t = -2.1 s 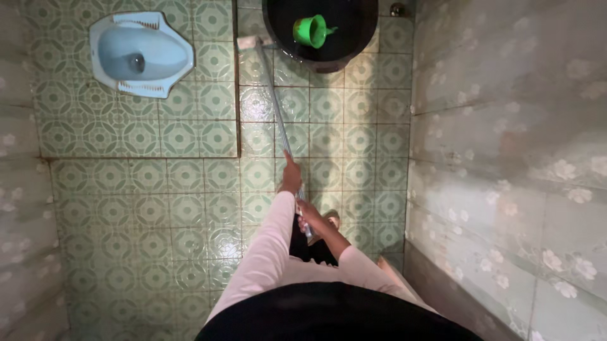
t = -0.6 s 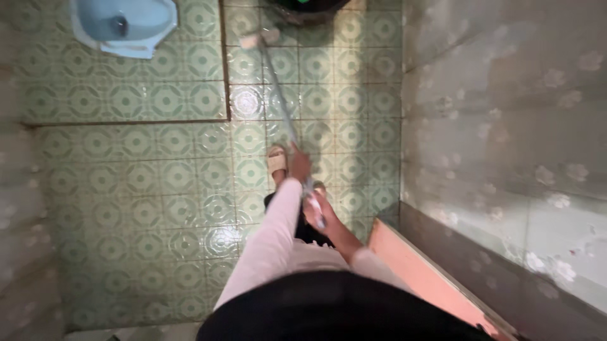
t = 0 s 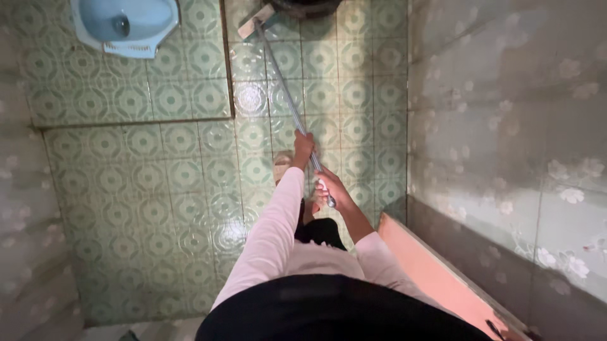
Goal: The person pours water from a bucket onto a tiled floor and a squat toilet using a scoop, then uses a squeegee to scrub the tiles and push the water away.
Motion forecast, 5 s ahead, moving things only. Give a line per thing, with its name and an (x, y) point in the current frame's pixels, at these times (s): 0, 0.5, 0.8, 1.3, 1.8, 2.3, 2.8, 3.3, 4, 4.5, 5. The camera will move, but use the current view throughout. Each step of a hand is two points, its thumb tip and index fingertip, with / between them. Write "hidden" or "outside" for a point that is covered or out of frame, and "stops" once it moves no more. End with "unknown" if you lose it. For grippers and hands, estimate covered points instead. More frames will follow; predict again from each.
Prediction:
long-handled floor scrubber with gray pole: (290, 102) (277, 86) (283, 100) (282, 103) (293, 127) (293, 138) (268, 93) (270, 116) (271, 125) (274, 127) (261, 104)
left hand: (310, 129)/(300, 125) (297, 110)/(280, 103) (307, 146)/(302, 136) (302, 133)/(293, 124) (316, 167)/(301, 154) (312, 170)/(306, 160) (287, 125)/(283, 122) (291, 155)/(282, 135) (290, 165)/(278, 145) (295, 173)/(282, 152) (279, 142)/(266, 122)
right hand: (318, 174)/(314, 169) (310, 145)/(310, 149) (320, 172)/(325, 188) (312, 170)/(316, 185) (325, 202)/(327, 218) (326, 219)/(320, 228) (290, 159)/(293, 171) (295, 186)/(290, 198) (290, 190)/(284, 199) (297, 200)/(297, 218) (280, 171)/(277, 180)

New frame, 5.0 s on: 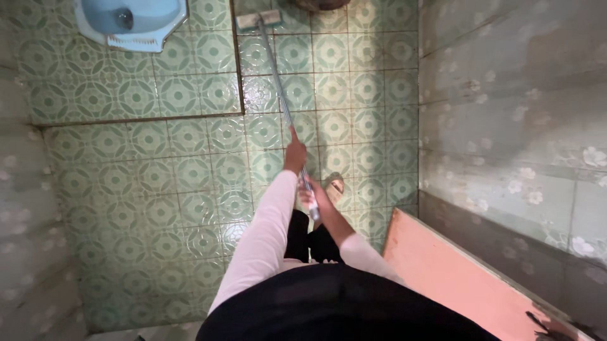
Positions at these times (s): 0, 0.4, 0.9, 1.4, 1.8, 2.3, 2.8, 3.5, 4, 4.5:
long-handled floor scrubber with gray pole: (284, 104) (302, 132) (302, 140) (280, 96) (291, 129) (292, 137) (277, 106) (278, 103) (287, 114) (309, 147)
left hand: (301, 143)/(288, 122) (319, 167)/(304, 146) (315, 177)/(301, 159) (298, 134)/(283, 114) (312, 166)/(295, 147) (319, 180)/(297, 160) (299, 146)/(282, 126) (296, 128)/(279, 108) (307, 141)/(288, 123) (328, 183)/(312, 165)
right hand: (304, 173)/(301, 182) (323, 202)/(322, 215) (322, 215)/(319, 204) (301, 166)/(299, 161) (316, 200)/(311, 205) (321, 215)/(313, 217) (302, 176)/(299, 186) (302, 166)/(295, 170) (311, 181)/(301, 182) (340, 227)/(325, 227)

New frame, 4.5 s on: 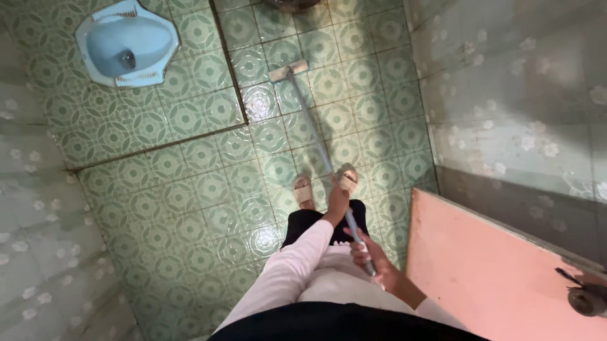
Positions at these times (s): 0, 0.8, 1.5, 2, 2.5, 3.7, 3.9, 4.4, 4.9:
long-handled floor scrubber with gray pole: (322, 153) (310, 136) (270, 109) (318, 139) (313, 114) (317, 109) (323, 113) (333, 104) (366, 126)
left hand: (345, 187)/(327, 170) (327, 164)/(309, 146) (291, 129)/(272, 116) (337, 170)/(322, 156) (331, 149)/(315, 131) (331, 138)/(313, 118) (339, 144)/(321, 126) (348, 138)/(329, 116) (383, 166)/(363, 145)
right hand: (362, 231)/(346, 232) (337, 206)/(334, 214) (306, 169)/(307, 175) (344, 212)/(345, 227) (339, 195)/(337, 183) (329, 184)/(321, 189) (344, 189)/(342, 197) (353, 179)/(350, 191) (392, 204)/(389, 216)

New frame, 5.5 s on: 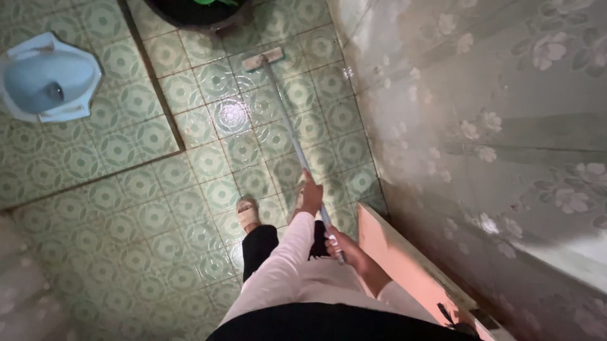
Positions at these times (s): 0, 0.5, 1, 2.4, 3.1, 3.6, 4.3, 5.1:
long-handled floor scrubber with gray pole: (298, 147) (286, 124) (286, 125) (241, 123) (245, 131) (267, 157) (287, 167) (280, 153)
left hand: (320, 183)/(300, 164) (310, 160)/(289, 142) (310, 159)/(288, 141) (263, 143)/(252, 135) (273, 156)/(259, 146) (296, 188)/(276, 175) (307, 186)/(290, 177) (301, 182)/(279, 164)
right hand: (329, 222)/(329, 235) (315, 200)/(314, 215) (318, 198)/(316, 208) (283, 173)/(281, 184) (288, 191)/(288, 202) (309, 224)/(308, 235) (326, 236)/(322, 245) (311, 225)/(308, 237)

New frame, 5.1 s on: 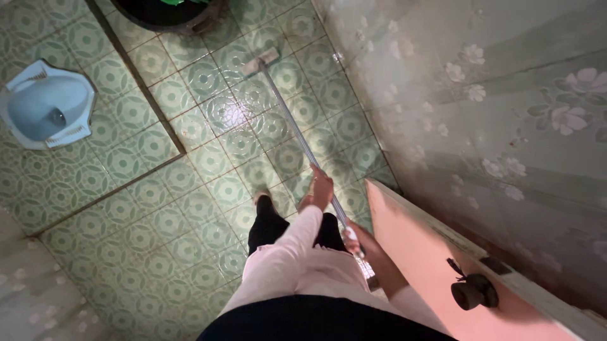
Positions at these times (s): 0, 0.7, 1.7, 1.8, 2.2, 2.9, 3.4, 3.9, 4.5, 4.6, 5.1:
long-handled floor scrubber with gray pole: (306, 150) (295, 160) (254, 102) (252, 98) (283, 143) (287, 135) (254, 103) (256, 108) (270, 148) (258, 128) (268, 133)
left hand: (330, 176)/(307, 161) (314, 188)/(299, 171) (271, 144)/(251, 126) (268, 127)/(249, 108) (301, 173)/(282, 155) (310, 173)/(289, 154) (273, 142)/(252, 121) (273, 150)/(253, 128) (291, 183)/(269, 165) (280, 159)/(280, 140) (290, 173)/(268, 153)
right hand: (346, 218)/(345, 231) (330, 238)/(323, 244) (277, 180)/(273, 190) (276, 173)/(272, 179) (313, 220)/(308, 224) (321, 221)/(317, 227) (281, 188)/(278, 198) (278, 193)/(274, 205) (298, 229)/(291, 225) (279, 216)/(271, 206) (299, 220)/(291, 228)

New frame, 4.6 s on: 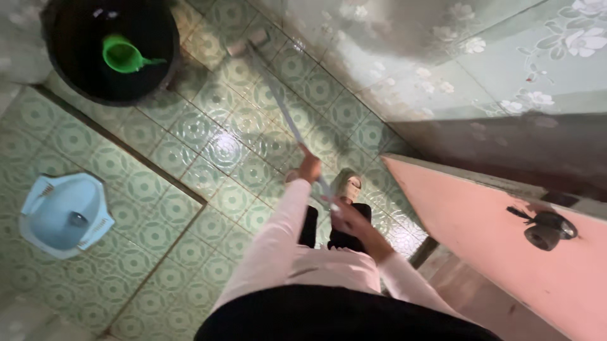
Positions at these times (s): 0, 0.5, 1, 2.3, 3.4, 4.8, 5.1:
long-handled floor scrubber with gray pole: (291, 124) (302, 128) (287, 125) (347, 174) (306, 111) (302, 116) (337, 131)
left hand: (319, 151)/(315, 131) (333, 163)/(306, 149) (313, 159)/(287, 141) (378, 201)/(353, 183) (339, 137)/(311, 130) (337, 130)/(308, 127) (375, 144)/(347, 141)
right hand: (332, 207)/(322, 198) (354, 207)/(347, 217) (324, 205)/(320, 218) (399, 251)/(397, 266) (359, 179)/(358, 166) (362, 172)/(360, 154) (405, 192)/(399, 171)

